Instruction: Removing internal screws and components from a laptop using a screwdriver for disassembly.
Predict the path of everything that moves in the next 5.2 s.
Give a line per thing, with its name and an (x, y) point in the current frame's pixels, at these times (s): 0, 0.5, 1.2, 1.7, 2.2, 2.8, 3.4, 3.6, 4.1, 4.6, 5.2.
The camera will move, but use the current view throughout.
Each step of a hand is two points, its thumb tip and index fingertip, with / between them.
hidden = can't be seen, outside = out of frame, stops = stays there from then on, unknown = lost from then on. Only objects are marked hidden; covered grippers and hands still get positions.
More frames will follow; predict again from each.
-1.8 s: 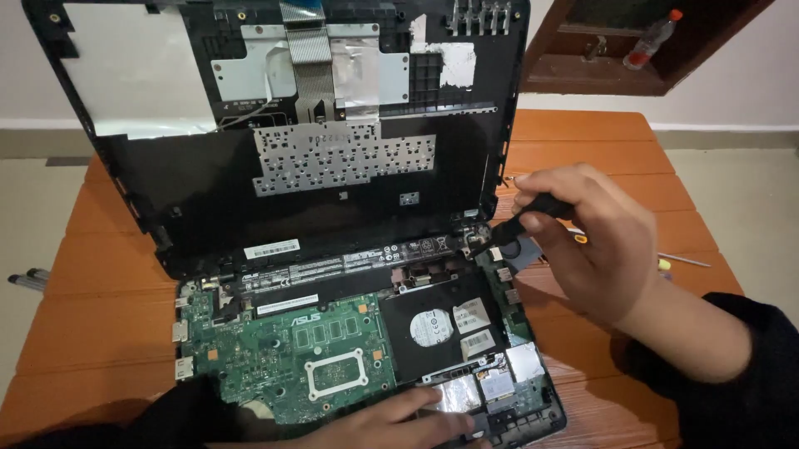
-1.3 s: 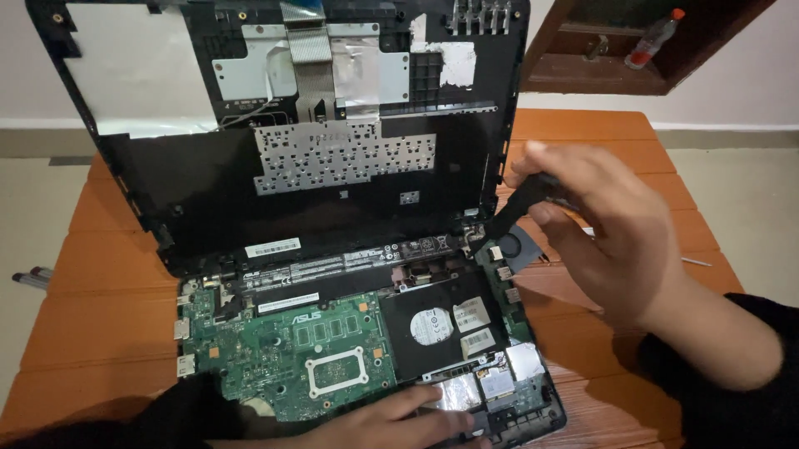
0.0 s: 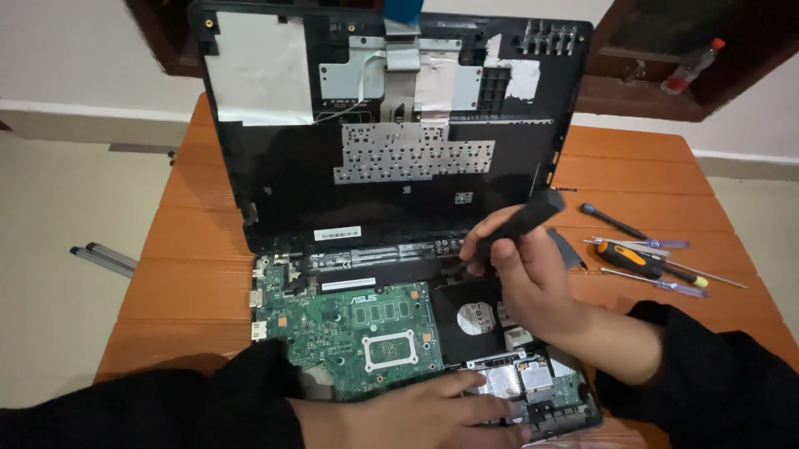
black-handled screwdriver: (509, 228) (502, 237) (492, 244) (494, 249) hidden hidden hidden hidden (459, 251) (445, 263) (448, 272)
left hand: outside/(524, 437) outside/(523, 433) (499, 233)/(487, 219) (490, 230)/(547, 220) (476, 238)/(498, 225) (472, 255)/(522, 241) (533, 228)/(473, 233) (542, 236)/(478, 194) (416, 229)/(437, 245) (421, 236)/(427, 244) (416, 245)/(439, 251)
right hand: (503, 245)/(480, 236) (490, 256)/(470, 243) (473, 269)/(470, 263) (490, 261)/(453, 264) (475, 267)/(484, 252) (463, 269)/(467, 259) (472, 275)/(478, 260) (484, 264)/(469, 252) (458, 285)/(447, 241) (452, 288)/(444, 263) (445, 287)/(447, 268)

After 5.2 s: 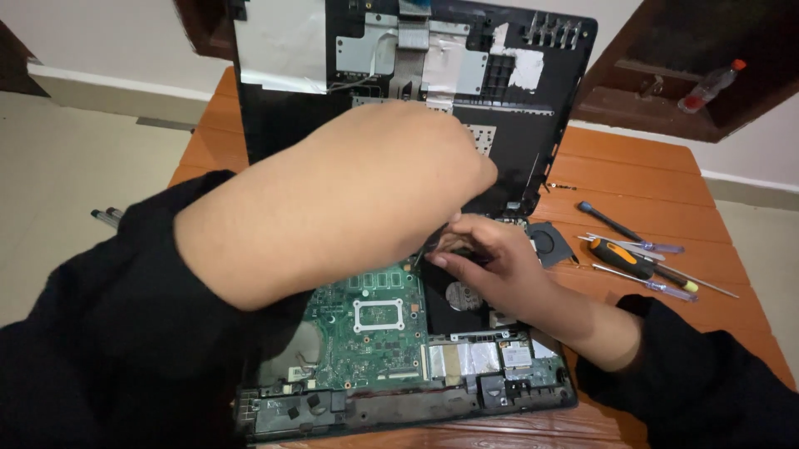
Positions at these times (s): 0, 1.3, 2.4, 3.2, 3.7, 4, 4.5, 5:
black-handled screwdriver: (436, 237) hidden (376, 213) (370, 235) (371, 241) (366, 246) (363, 248) hidden
left hand: (406, 203)/(426, 210) (415, 202)/(431, 203) (340, 179)/(351, 192) (349, 184)/(343, 197) (360, 175)/(360, 194) (348, 173)/(353, 201) (336, 179)/(350, 203) (332, 179)/(345, 203)
right hand: (434, 256)/(437, 239) (445, 258)/(447, 225) (438, 281)/(425, 257) stops

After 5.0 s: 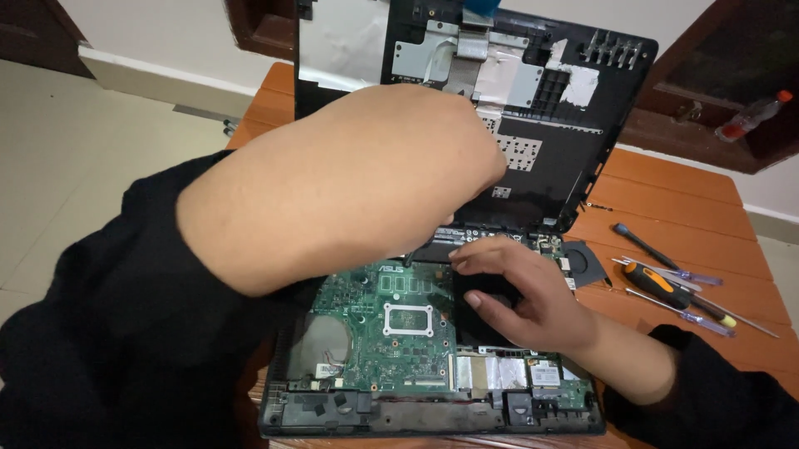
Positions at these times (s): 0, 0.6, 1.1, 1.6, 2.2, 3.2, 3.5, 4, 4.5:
black-handled screwdriver: hidden hidden hidden hidden (430, 231) hidden hidden (459, 212) (461, 216)
left hand: (384, 183)/(398, 208) (386, 185)/(400, 204) (458, 212)/(417, 203) (478, 189)/(442, 211) (408, 190)/(395, 195) (405, 210)/(421, 206) (432, 189)/(437, 211) (418, 320)/(406, 335) (293, 148)/(264, 117)
right hand: (471, 295)/(460, 272) (472, 296)/(462, 273) (470, 296)/(460, 273) (432, 261)/(438, 250) (435, 241)/(421, 196) (439, 239)/(419, 210) (429, 253)/(427, 259) (442, 241)/(468, 174) (445, 239)/(480, 170)

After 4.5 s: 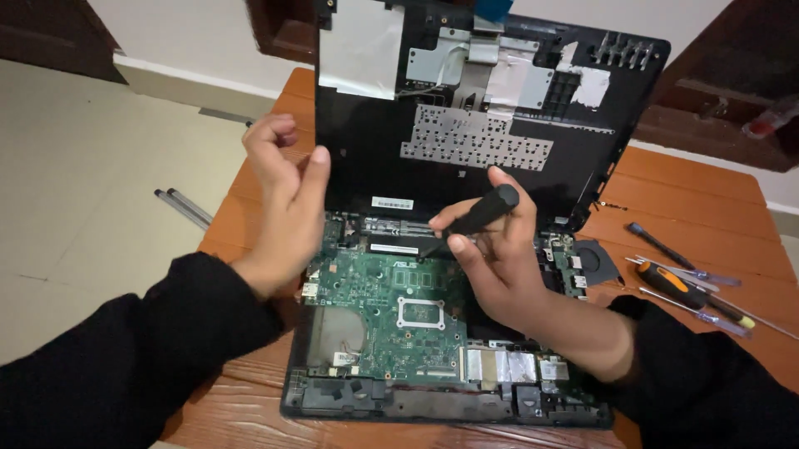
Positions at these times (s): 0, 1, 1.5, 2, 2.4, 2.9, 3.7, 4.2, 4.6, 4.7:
black-handled screwdriver: (474, 218) (399, 209) (385, 193) (369, 191) (318, 195) (318, 192) (326, 202) (320, 204) (323, 221) (325, 220)
left hand: (318, 154)/(291, 126) (316, 137)/(335, 131) (314, 134)/(324, 129) (305, 143)/(333, 149) (315, 143)/(336, 161) (309, 143)/(347, 147) (313, 143)/(331, 165) (313, 144)/(336, 160) (315, 142)/(320, 172) (312, 141)/(320, 172)
right hand: (459, 240)/(493, 175) (374, 235)/(368, 203) (368, 202)/(369, 189) (357, 209)/(376, 129) (320, 182)/(301, 152) (330, 187)/(323, 160) (312, 235)/(308, 211) (321, 219)/(309, 182) (351, 183)/(290, 188) (360, 193)/(288, 203)

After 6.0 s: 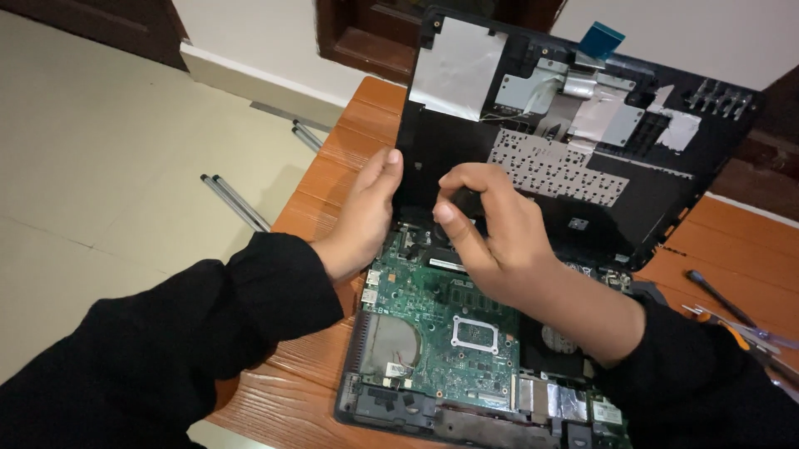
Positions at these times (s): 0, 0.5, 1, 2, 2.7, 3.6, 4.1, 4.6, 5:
black-handled screwdriver: (459, 207) (462, 214) (469, 220) (467, 221) (453, 218) (448, 228) (455, 215) (470, 231) (433, 235)
right hand: (447, 207)/(449, 182) (453, 208)/(451, 191) (457, 213)/(456, 195) (457, 217)/(454, 198) (469, 200)/(445, 149) (479, 220)/(432, 193) (483, 191)/(450, 172) (496, 207)/(513, 187) (433, 264)/(428, 195)

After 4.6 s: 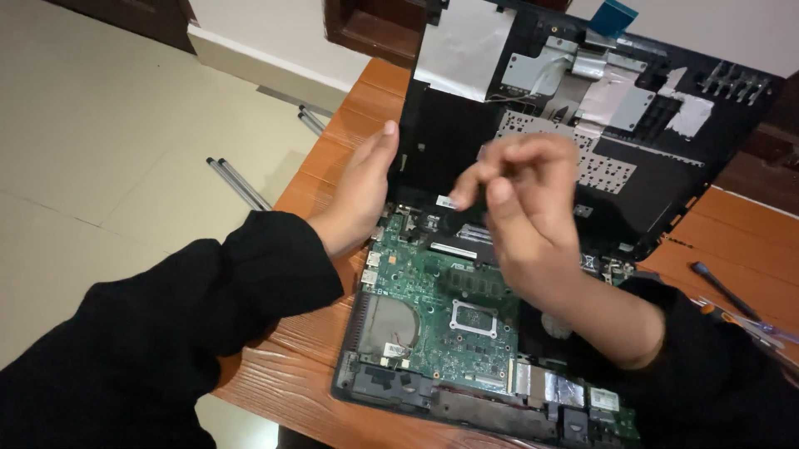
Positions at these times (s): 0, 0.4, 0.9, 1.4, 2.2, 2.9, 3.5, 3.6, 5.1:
black-handled screwdriver: (467, 207) (431, 211) (531, 253) (590, 367) (602, 381) (605, 361) hidden hidden (580, 357)
left hand: (389, 122)/(424, 126) (391, 124)/(428, 133) (392, 132)/(396, 123) (389, 133)/(388, 124) (394, 130)/(393, 121) (646, 358)/(732, 349) (604, 372)/(582, 381) (604, 372)/(595, 374) (563, 326)/(565, 323)
right hand: (495, 183)/(512, 163) (430, 242)/(426, 171) (519, 277)/(568, 203) (583, 386)/(653, 345) (600, 396)/(661, 362) (577, 375)/(525, 369) (561, 394)/(557, 393) (565, 396)/(565, 399) (548, 359)/(526, 327)

